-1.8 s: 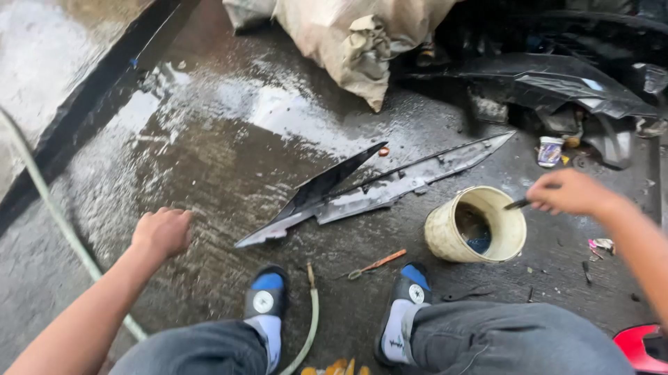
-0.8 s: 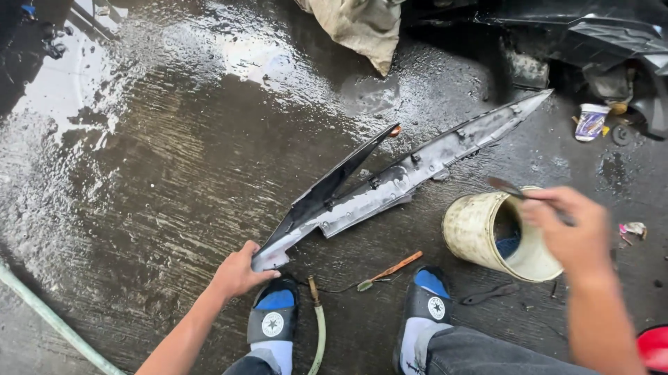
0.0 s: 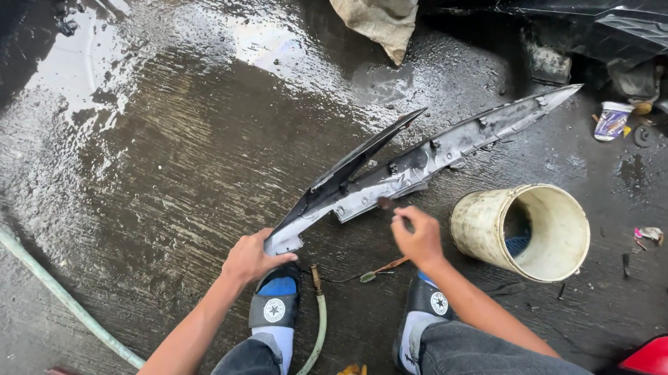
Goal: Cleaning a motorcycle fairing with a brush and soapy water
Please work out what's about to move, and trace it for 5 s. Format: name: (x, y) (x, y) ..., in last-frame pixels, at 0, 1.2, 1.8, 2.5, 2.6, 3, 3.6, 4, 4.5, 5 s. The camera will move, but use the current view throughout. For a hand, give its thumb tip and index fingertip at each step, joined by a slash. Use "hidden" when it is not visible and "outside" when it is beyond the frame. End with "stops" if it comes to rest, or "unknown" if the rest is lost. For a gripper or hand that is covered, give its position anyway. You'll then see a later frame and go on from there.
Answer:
long forked black and gray fairing: (391, 177) (401, 175) (402, 176) (397, 177) (392, 182) (372, 193) stops
dark-handled paintbrush: (397, 213) (365, 217) (371, 212) (378, 213) (388, 211) (383, 226) (396, 218) (393, 220) (423, 202) (441, 202)
left hand: (293, 259)/(277, 236) (300, 259)/(279, 233) (301, 262)/(281, 238) (293, 266)/(271, 241) (288, 268)/(268, 243) (252, 275)/(238, 250) (250, 275)/(234, 245) (248, 274)/(232, 244) (247, 273)/(226, 242) (245, 273)/(224, 243)
right hand: (396, 220)/(394, 216) (367, 226)/(367, 221) (373, 223)/(370, 213) (380, 223)/(377, 215) (390, 220)/(387, 214) (384, 234)/(380, 227) (392, 226)/(391, 220) (393, 228)/(390, 221) (422, 211)/(423, 202) (437, 209)/(441, 202)

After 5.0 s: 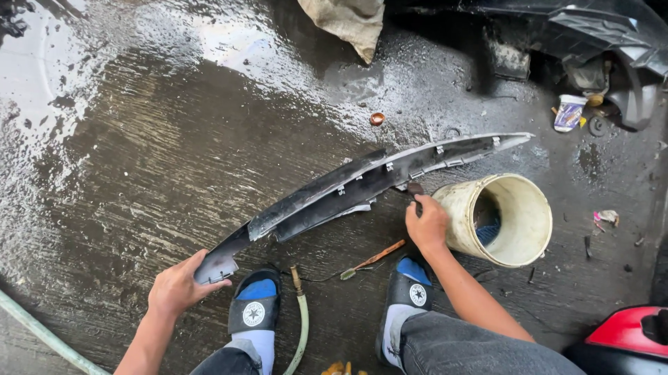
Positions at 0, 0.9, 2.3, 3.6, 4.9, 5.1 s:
long forked black and gray fairing: (350, 194) (330, 203) (329, 192) (331, 214) stops
dark-handled paintbrush: (417, 199) (517, 218) (323, 212) (350, 209) (367, 215) (398, 201)
left hand: (226, 281)/(202, 252) (196, 277)/(182, 243) (294, 247)/(301, 223) (293, 242)/(302, 236) (278, 248)/(294, 237) (277, 248)/(293, 237)
right hand: (414, 205)/(417, 199) (533, 224)/(536, 217) (320, 220)/(321, 212) (350, 219)/(348, 210) (368, 224)/(366, 216) (399, 208)/(398, 201)

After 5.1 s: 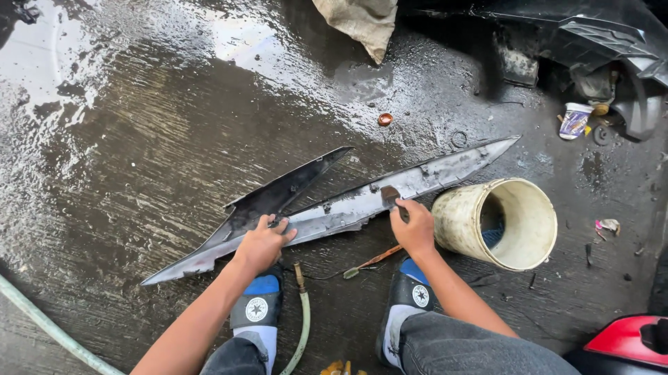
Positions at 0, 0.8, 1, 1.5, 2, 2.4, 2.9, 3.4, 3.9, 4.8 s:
dark-handled paintbrush: (397, 203) (418, 177) (416, 176) (399, 184) (397, 194) (381, 214) (401, 193) (400, 194) (396, 198) (398, 204)
left hand: (275, 246)/(291, 235) (272, 243)/(290, 229) (274, 244)/(291, 230) (276, 245)/(290, 230) (277, 252)/(290, 233) (292, 255)/(306, 219) (289, 254)/(301, 228) stops
right hand: (398, 211)/(397, 204) (412, 179)/(413, 172) (406, 180)/(404, 175) (395, 192)/(392, 189) (398, 199)/(397, 199) (381, 223)/(378, 214) (398, 200)/(397, 194) (398, 202)/(397, 194) (396, 207)/(394, 200) (397, 209)/(395, 204)

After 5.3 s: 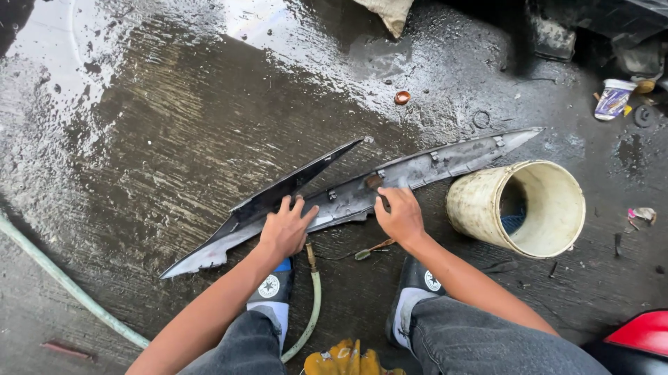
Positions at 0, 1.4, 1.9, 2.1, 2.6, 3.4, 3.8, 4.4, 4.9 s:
dark-handled paintbrush: (381, 193) (368, 223) (378, 210) (384, 204) (372, 209) (402, 206) (396, 206) (376, 222) (405, 205)
right hand: (378, 200)/(377, 192) (367, 231)/(366, 225) (378, 216)/(376, 212) (384, 212)/(382, 206) (374, 216)/(371, 209) (400, 212)/(398, 205) (398, 214)/(395, 208) (376, 229)/(373, 224) (402, 212)/(402, 205)

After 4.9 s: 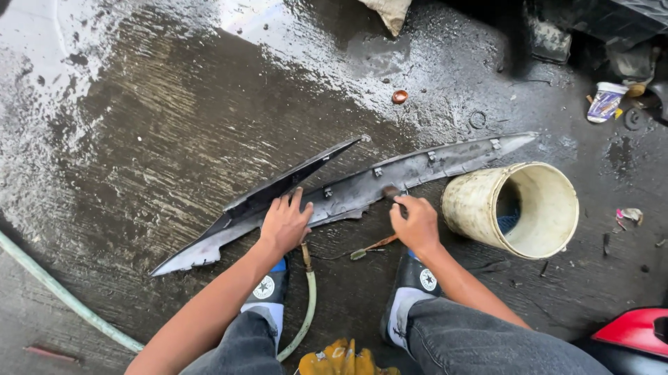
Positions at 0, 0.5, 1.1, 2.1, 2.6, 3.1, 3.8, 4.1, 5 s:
long forked black and gray fairing: (337, 198) (336, 197) (337, 197) (333, 199) (318, 199) stops
dark-handled paintbrush: (398, 201) (385, 202) (359, 216) (560, 191) (517, 196) (548, 188) (396, 181) (391, 178) (390, 189)
left hand: (305, 230)/(307, 204) (305, 230)/(306, 204) (305, 230)/(306, 203) (299, 229)/(309, 196) (293, 228)/(294, 191) stops
right hand: (395, 208)/(394, 202) (385, 210)/(382, 204) (364, 227)/(355, 216) (605, 205)/(576, 189) (510, 197)/(506, 196) (560, 189)/(554, 182) (393, 188)/(393, 181) (385, 189)/(384, 182) (391, 194)/(386, 188)

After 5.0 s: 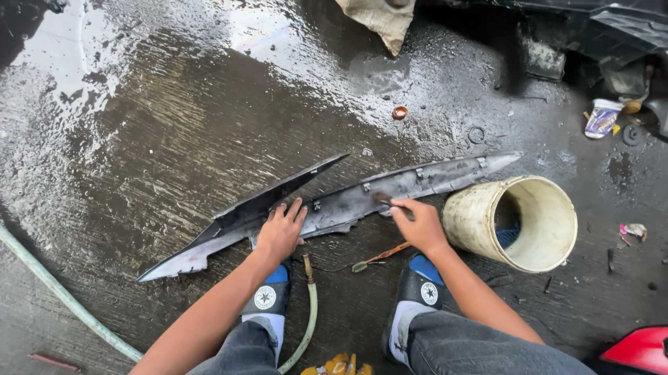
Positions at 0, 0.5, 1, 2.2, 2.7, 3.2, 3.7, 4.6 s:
dark-handled paintbrush: (395, 205) (393, 189) (409, 209) (384, 213) (394, 199) (417, 197) (414, 197) (420, 236)
right hand: (396, 210)/(391, 204) (390, 198)/(390, 189) (406, 216)/(406, 208) (382, 223)/(380, 214) (391, 209)/(391, 199) (414, 202)/(414, 197) (410, 205)/(409, 197) (430, 261)/(419, 242)

